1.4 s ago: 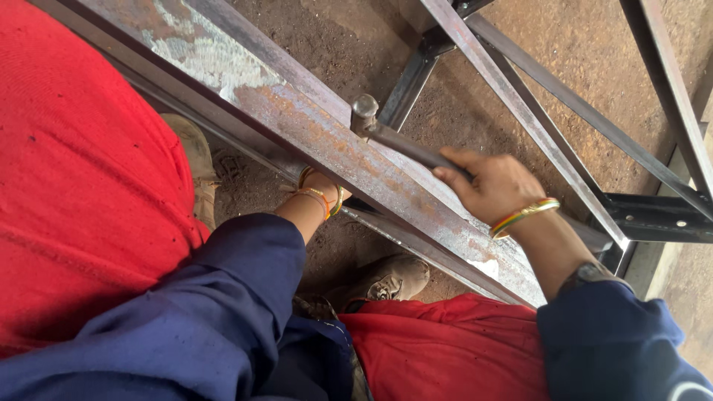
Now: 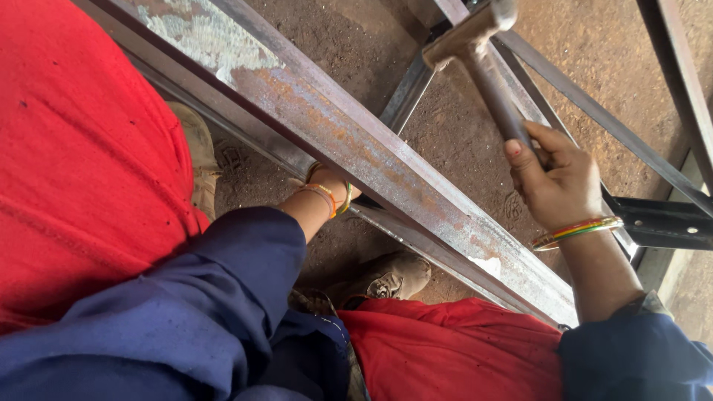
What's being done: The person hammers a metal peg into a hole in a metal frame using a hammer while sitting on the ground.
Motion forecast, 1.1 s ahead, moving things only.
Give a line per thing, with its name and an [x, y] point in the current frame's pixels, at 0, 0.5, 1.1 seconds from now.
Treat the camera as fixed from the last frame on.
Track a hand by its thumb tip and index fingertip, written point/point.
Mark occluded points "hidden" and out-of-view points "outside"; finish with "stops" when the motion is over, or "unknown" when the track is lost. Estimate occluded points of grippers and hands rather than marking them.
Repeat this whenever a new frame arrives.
metal hammer: [488, 80] [438, 131] [498, 97]
right hand: [510, 146]/[514, 127] [467, 172]/[474, 145] [512, 155]/[522, 135]

